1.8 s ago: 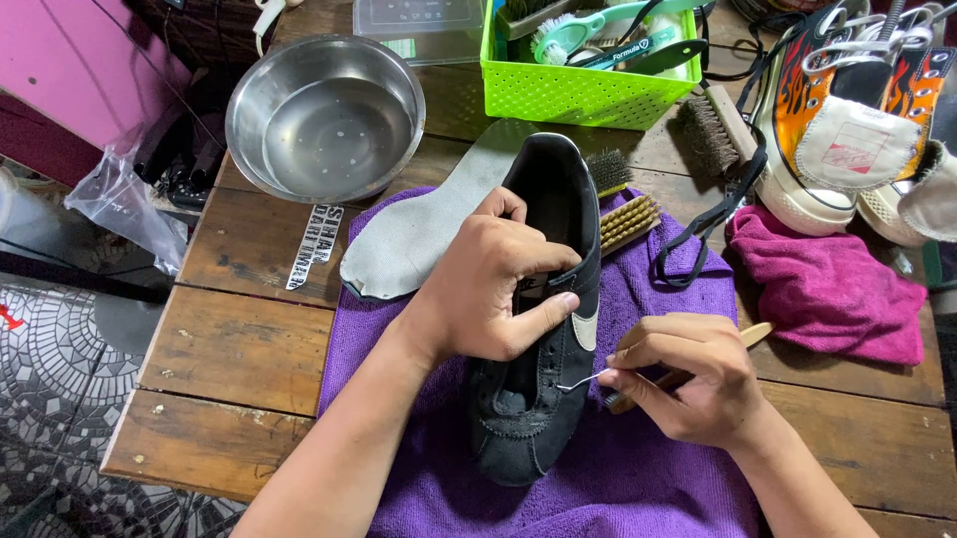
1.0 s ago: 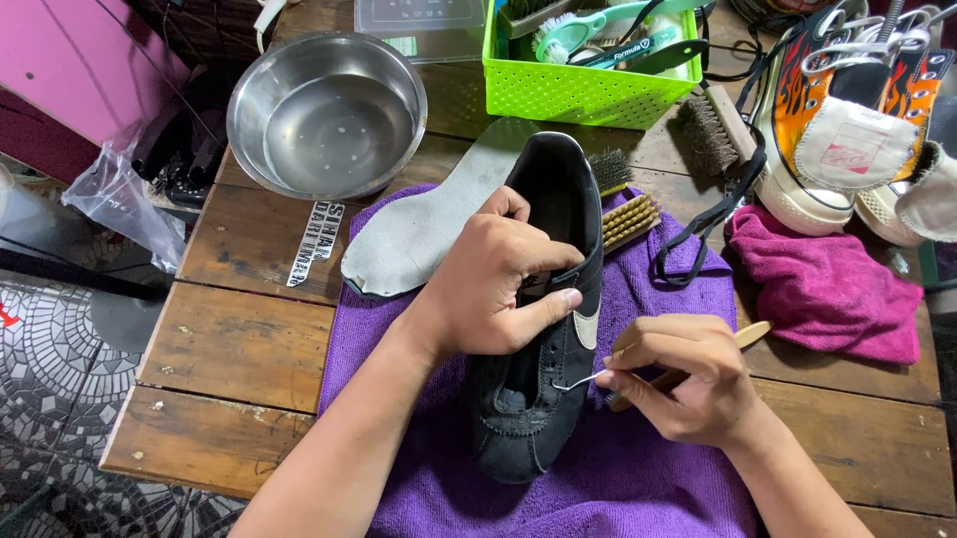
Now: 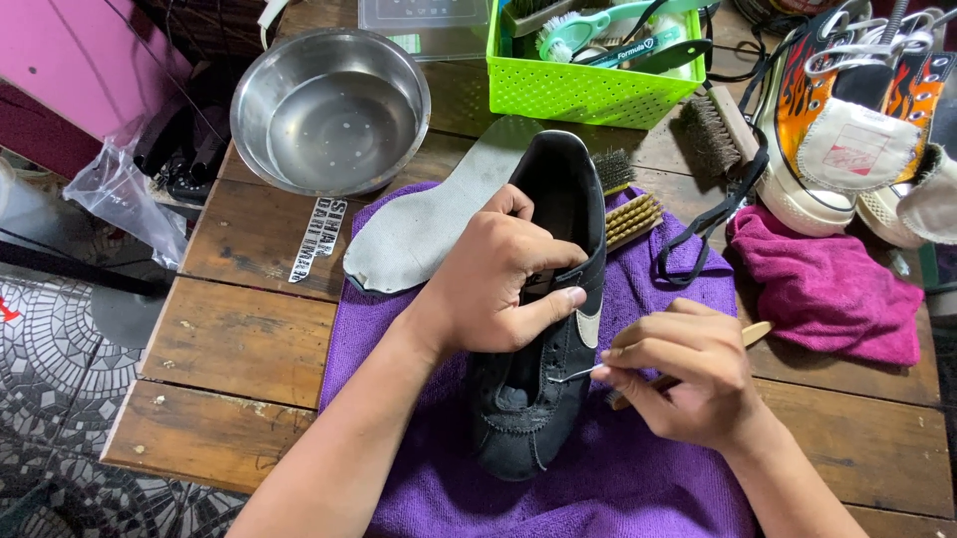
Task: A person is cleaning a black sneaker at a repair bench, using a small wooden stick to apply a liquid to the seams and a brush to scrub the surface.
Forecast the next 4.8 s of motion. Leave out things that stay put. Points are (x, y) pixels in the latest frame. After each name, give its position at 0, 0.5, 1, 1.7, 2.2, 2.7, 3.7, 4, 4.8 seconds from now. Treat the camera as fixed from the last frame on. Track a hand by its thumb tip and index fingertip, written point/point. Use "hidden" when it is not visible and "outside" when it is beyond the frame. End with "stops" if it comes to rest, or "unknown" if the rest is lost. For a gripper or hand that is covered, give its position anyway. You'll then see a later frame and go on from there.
thin metal hook pick: (595, 369) (598, 353) (607, 329) (593, 329) (589, 330) (586, 342) (582, 337) (586, 333) (579, 344)
left hand: (584, 301)/(587, 272) (586, 266)/(572, 283) (578, 256)/(547, 287) (581, 258)/(538, 287) (580, 258)/(539, 288) (579, 256)/(536, 286) (575, 255)/(534, 286) (577, 254)/(534, 284) (578, 256)/(542, 285)
right hand: (592, 365)/(610, 368) (596, 352)/(611, 352) (597, 321)/(623, 323) (588, 319)/(615, 322) (580, 320)/(602, 325) (576, 331)/(605, 339) (573, 327)/(600, 339) (577, 321)/(604, 339) (569, 340)/(599, 347)

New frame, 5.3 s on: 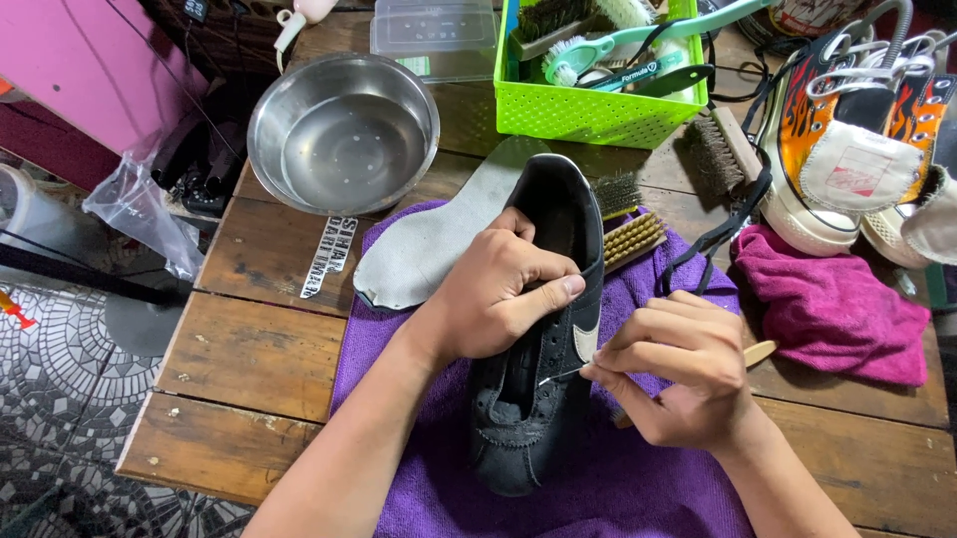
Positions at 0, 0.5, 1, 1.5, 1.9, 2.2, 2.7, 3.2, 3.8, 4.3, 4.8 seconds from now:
thin metal hook pick: (583, 368) (586, 358) (591, 341) (586, 343) (583, 356) (575, 367) (582, 361) (590, 350) (584, 360) (589, 346) (588, 345)
left hand: (582, 282)/(547, 308) (579, 280)/(541, 309) (581, 285)/(541, 312) (581, 285)/(539, 310) (582, 285)/(551, 314) (590, 288)/(565, 316) (588, 285)/(544, 312) (587, 284)/(563, 314) (585, 286)/(561, 316) stops
right hand: (576, 361)/(602, 371) (580, 351)/(606, 364) (588, 333)/(615, 348) (583, 334)/(609, 350) (572, 349)/(604, 364) (569, 354)/(592, 367) (574, 355)/(602, 362) (584, 347)/(611, 357) (581, 351)/(607, 364) (585, 340)/(611, 350) (584, 339)/(612, 354)

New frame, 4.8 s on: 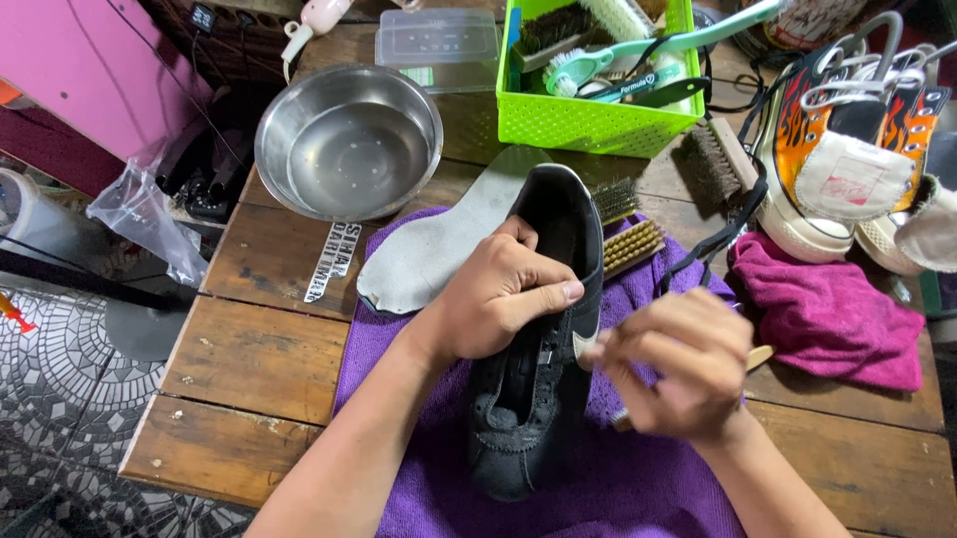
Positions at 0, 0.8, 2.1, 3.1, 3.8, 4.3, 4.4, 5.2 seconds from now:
thin metal hook pick: (588, 348) (585, 338) (591, 337) (606, 319) (596, 342) (602, 328) (597, 339) (600, 339)
left hand: (580, 288)/(554, 320) (585, 291)/(543, 320) (560, 302)/(577, 320) (570, 309)/(528, 322) stops
right hand: (584, 342)/(611, 358) (580, 327)/(610, 351) (589, 327)/(612, 347) (605, 311)/(620, 324) (595, 332)/(615, 348) (596, 320)/(616, 339) (594, 329)/(615, 345) (591, 331)/(617, 350)

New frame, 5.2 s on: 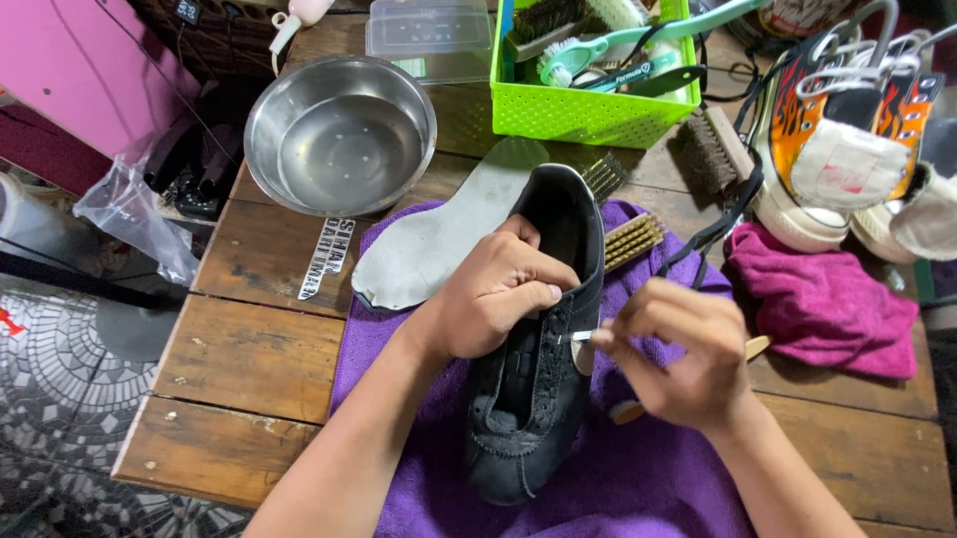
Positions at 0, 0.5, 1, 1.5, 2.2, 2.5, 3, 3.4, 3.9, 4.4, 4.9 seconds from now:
thin metal hook pick: (598, 333) (597, 328) (599, 329) (598, 340) (594, 341) (587, 346) (598, 323) (607, 305) (596, 312) (597, 306) (605, 310)
left hand: (567, 300)/(524, 313) (559, 292)/(568, 310) (564, 301)/(524, 314) (565, 303)/(524, 316) (559, 294)/(568, 315) (561, 294)/(560, 316) (567, 301)/(523, 314) stops
right hand: (589, 325)/(615, 343) (594, 322)/(620, 338) (593, 319)/(620, 337) (589, 329)/(615, 347) (586, 333)/(613, 353) (582, 339)/(607, 350) (593, 313)/(607, 331) (600, 301)/(611, 313) (594, 302)/(604, 318) (592, 296)/(604, 310) (599, 300)/(615, 315)

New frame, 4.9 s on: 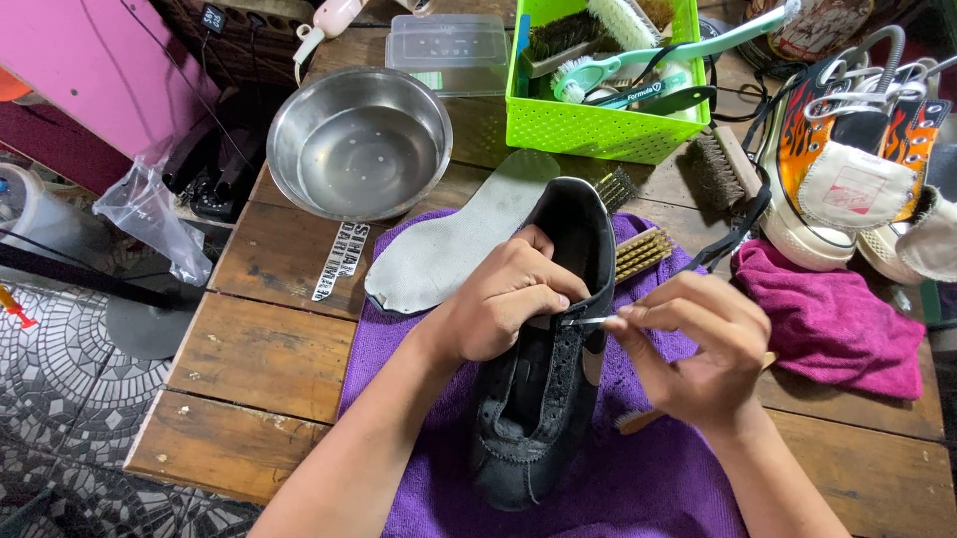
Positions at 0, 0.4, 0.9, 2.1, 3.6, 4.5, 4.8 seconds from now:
black sneaker: (546, 348) (546, 347) (544, 348) (544, 347) (541, 349) (571, 367) (523, 329)
thin metal hook pick: (612, 318) (615, 321) (608, 332) (591, 384) (654, 361) stops
wooden brush with yellow bristles: (643, 253) (643, 253) (643, 253) (643, 253) (643, 274) (626, 264) (619, 260)
left hand: (575, 314)/(535, 320) (571, 306)/(533, 317) (570, 308)/(538, 321) (569, 302)/(581, 320) (573, 315)/(570, 317) (611, 364)/(608, 362) (552, 303)/(551, 295)
right hand: (606, 309)/(621, 324) (611, 311)/(624, 327) (604, 322)/(624, 339) (582, 375)/(614, 389) (646, 292)/(651, 286) (641, 307)/(632, 231) (626, 301)/(639, 222)

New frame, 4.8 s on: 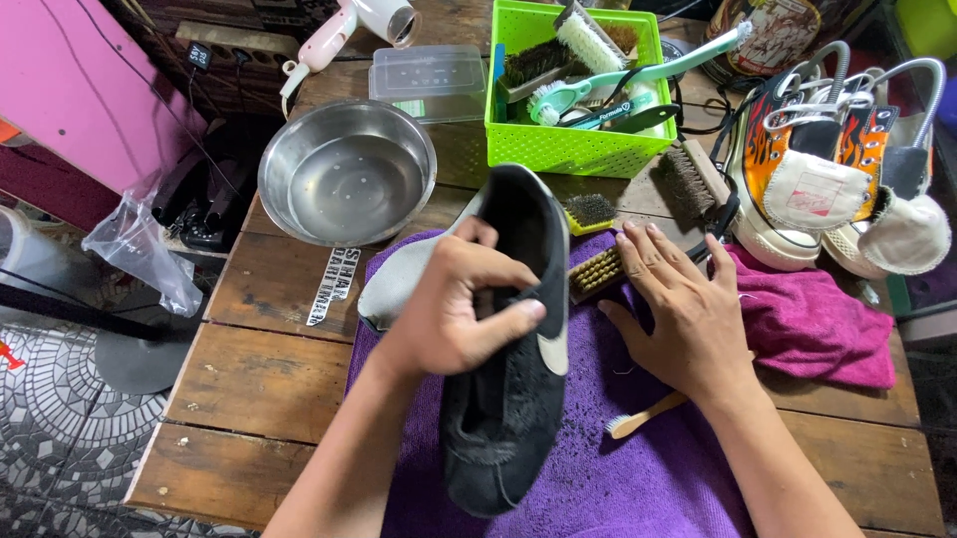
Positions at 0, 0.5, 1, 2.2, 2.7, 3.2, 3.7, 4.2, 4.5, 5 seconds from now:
black sneaker: (511, 344) (486, 324) (531, 361) (550, 311) (548, 301) (543, 339) (535, 357) (529, 364) stops
thin metal hook pick: (630, 368) (630, 368) (690, 341) (702, 336) stops
wooden brush with yellow bristles: (598, 273) (629, 261) stops
wooden brush with dark brown bristles: (692, 182) (692, 182) (692, 182) (694, 162) (680, 162) (753, 211) (765, 289) (566, 310) (603, 460) (603, 464)
left hand: (538, 317)/(536, 310) (489, 275)/(491, 267) (558, 313)/(559, 315) (563, 323)/(544, 330) (559, 319)/(551, 318) (561, 317)/(545, 325) (541, 321)/(554, 314) (532, 314)/(502, 319) (544, 316)/(557, 313) (557, 315)/(569, 310)
right hand: (610, 311)/(617, 236) (693, 265)/(700, 274) (668, 324)/(669, 326) (684, 191)/(698, 134) (688, 187)/(690, 178) (784, 219)/(880, 180) (810, 291)/(730, 251) (595, 340)/(590, 297) (611, 482)/(577, 432) (605, 491)/(566, 447)

